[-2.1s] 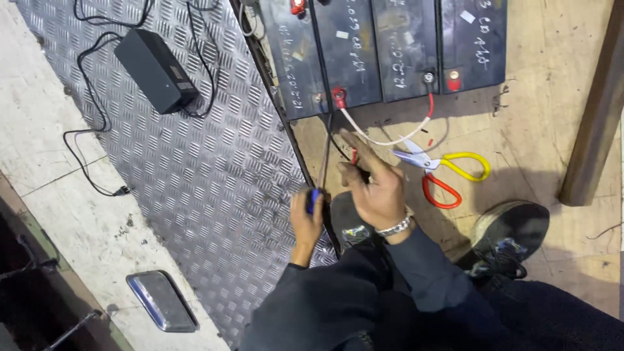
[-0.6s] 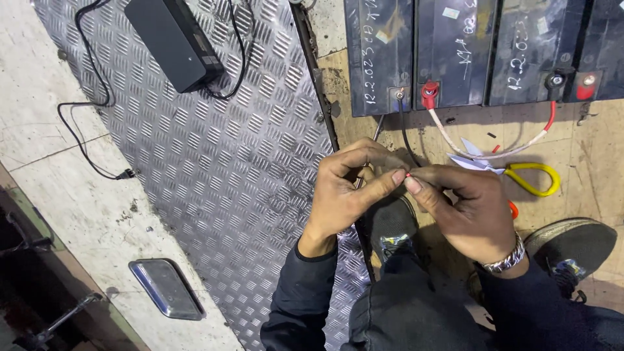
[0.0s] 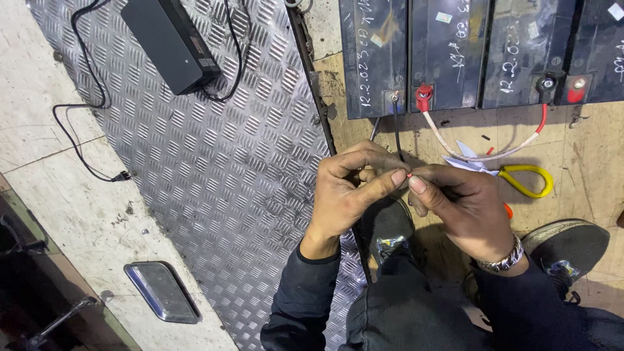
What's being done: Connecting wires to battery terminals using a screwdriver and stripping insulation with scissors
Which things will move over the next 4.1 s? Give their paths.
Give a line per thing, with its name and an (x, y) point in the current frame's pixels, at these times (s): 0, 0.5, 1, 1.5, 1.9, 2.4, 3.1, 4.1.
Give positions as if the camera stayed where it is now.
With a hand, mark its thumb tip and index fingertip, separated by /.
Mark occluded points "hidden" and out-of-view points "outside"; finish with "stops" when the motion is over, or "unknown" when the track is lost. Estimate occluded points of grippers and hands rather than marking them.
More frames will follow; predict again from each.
short red wire: (409, 175) (412, 170) (415, 168) (414, 179) (410, 194) (407, 189) (457, 182) (403, 179)
left hand: (402, 178)/(400, 170) (407, 171)/(402, 161) (404, 173)/(403, 166) (392, 192)/(400, 158) (392, 208)/(406, 186) (394, 183)/(395, 177) (364, 147)/(361, 140) (369, 193)/(361, 178)
right hand: (414, 187)/(404, 183) (413, 180)/(406, 177) (412, 178)/(410, 175) (421, 189)/(411, 182) (420, 204)/(412, 195) (413, 202)/(405, 195) (488, 178)/(483, 163) (408, 188)/(408, 182)

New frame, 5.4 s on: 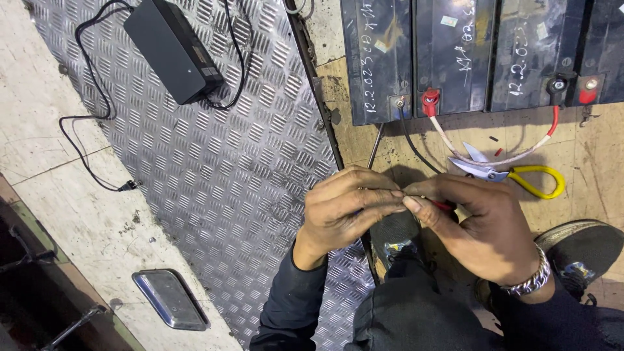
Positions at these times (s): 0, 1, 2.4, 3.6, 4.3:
short red wire: (441, 206) (423, 203) hidden (400, 195) (390, 193)
small terminal screw: hidden (396, 199) hidden (383, 193) (383, 192)
left hand: (398, 210)/(397, 199) (388, 211)/(381, 198) (375, 199)/(375, 192) (373, 195)/(373, 182) (371, 194)/(377, 189)
right hand: (409, 210)/(409, 196) (403, 217)/(398, 192) (403, 199)/(392, 186) (391, 208)/(390, 190) (395, 203)/(390, 192)

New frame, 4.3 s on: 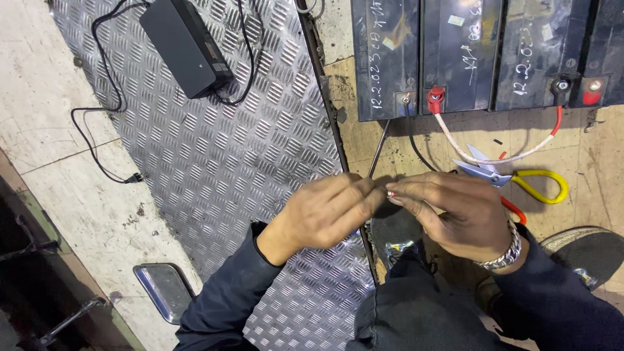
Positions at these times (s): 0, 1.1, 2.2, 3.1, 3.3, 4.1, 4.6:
blue-handled screwdriver: (372, 171) (372, 171) (365, 179) (310, 258) (248, 269) outside hidden
short red wire: (396, 194) (403, 188) (466, 173) (565, 128) (569, 123) (571, 124) (565, 126)
small terminal screw: (389, 193) (390, 187) hidden (608, 71) (613, 61) (602, 63) (598, 63)
left hand: (377, 194)/(383, 189) (382, 189)/(380, 189) (359, 170)/(353, 163) (277, 291)/(265, 259) (194, 308)/(159, 289) unknown
right hand: (400, 204)/(396, 193) (408, 191)/(397, 182) (488, 175)/(496, 158) (601, 100)/(596, 102) (597, 97)/(602, 102) (591, 91)/(578, 100) (583, 93)/(574, 98)

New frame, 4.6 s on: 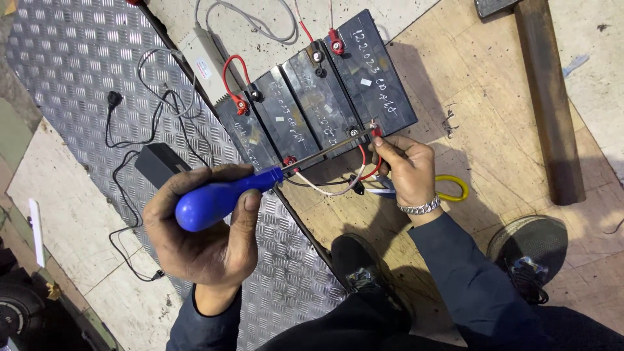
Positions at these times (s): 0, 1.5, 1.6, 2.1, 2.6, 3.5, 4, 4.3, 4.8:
blue-handled screwdriver: (276, 176) (282, 171) (287, 184) (292, 190) (272, 169) (278, 174) (281, 176) (316, 200) (297, 200)
left hand: (253, 190)/(196, 180) (249, 185)/(200, 172) (257, 204)/(220, 187) (268, 220)/(235, 204) (238, 182)/(181, 167) (244, 189)/(190, 176) (248, 195)/(193, 179) (303, 246)/(283, 218) (279, 241)/(240, 232)

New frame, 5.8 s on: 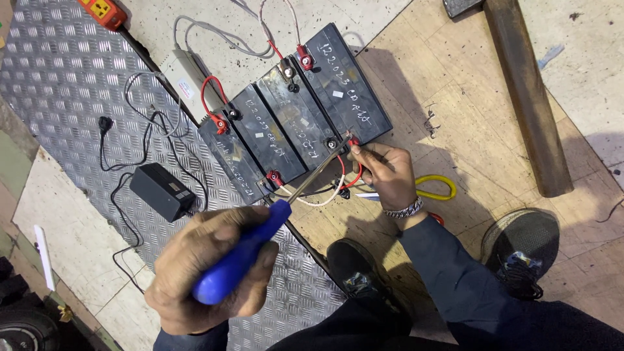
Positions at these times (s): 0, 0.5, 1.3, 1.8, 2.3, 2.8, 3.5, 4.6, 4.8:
blue-handled screwdriver: (280, 211) (292, 226) (286, 230) (261, 221) (255, 218) (252, 215) (242, 192) (277, 201) (270, 207)
left hand: (266, 249)/(230, 239) (286, 269)/(271, 275) (278, 290)/(272, 287) (237, 272)/(212, 270) (225, 266)/(189, 265) (220, 258)/(184, 257) (206, 206)/(159, 206) (255, 227)/(214, 216) (246, 240)/(202, 233)

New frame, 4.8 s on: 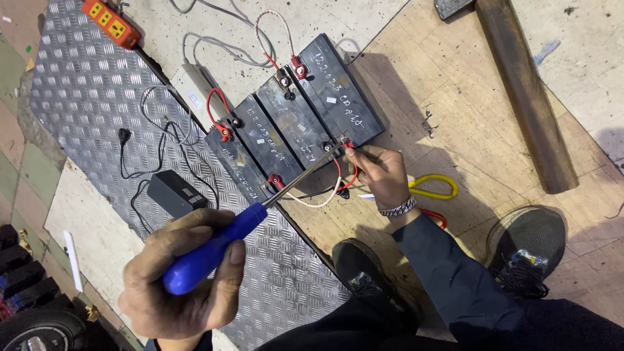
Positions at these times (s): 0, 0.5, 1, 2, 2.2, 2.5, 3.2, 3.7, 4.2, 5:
blue-handled screwdriver: (258, 210) (259, 206) (227, 177) (270, 194) (261, 187) (280, 148) (317, 126) (303, 135) (309, 128) (332, 113)
short red wire: (355, 175) (354, 175) (353, 174) (350, 172) (335, 168) (335, 168) (335, 168) (338, 167) (326, 174) (311, 194)
small terminal screw: (344, 139) (343, 139) (341, 138) (337, 138) (335, 141) (335, 141) (335, 141) (335, 141) (335, 141) (315, 151)
left hand: (236, 241)/(193, 235) (234, 230)/(189, 223) (182, 181)/(138, 179) (266, 207)/(222, 223) (245, 208)/(255, 183) (297, 160)/(256, 137) (354, 229)/(307, 197) (341, 189)/(340, 185) (342, 213)/(324, 195) (310, 152)/(309, 143)
right hand: (353, 155)/(350, 158) (352, 156)/(349, 157) (350, 156)/(349, 156) (347, 152)/(345, 156) (347, 149)/(361, 128) (328, 153)/(322, 149) (294, 152)/(301, 145) (288, 156)/(291, 160) (286, 150)/(298, 151) (249, 200)/(164, 119)

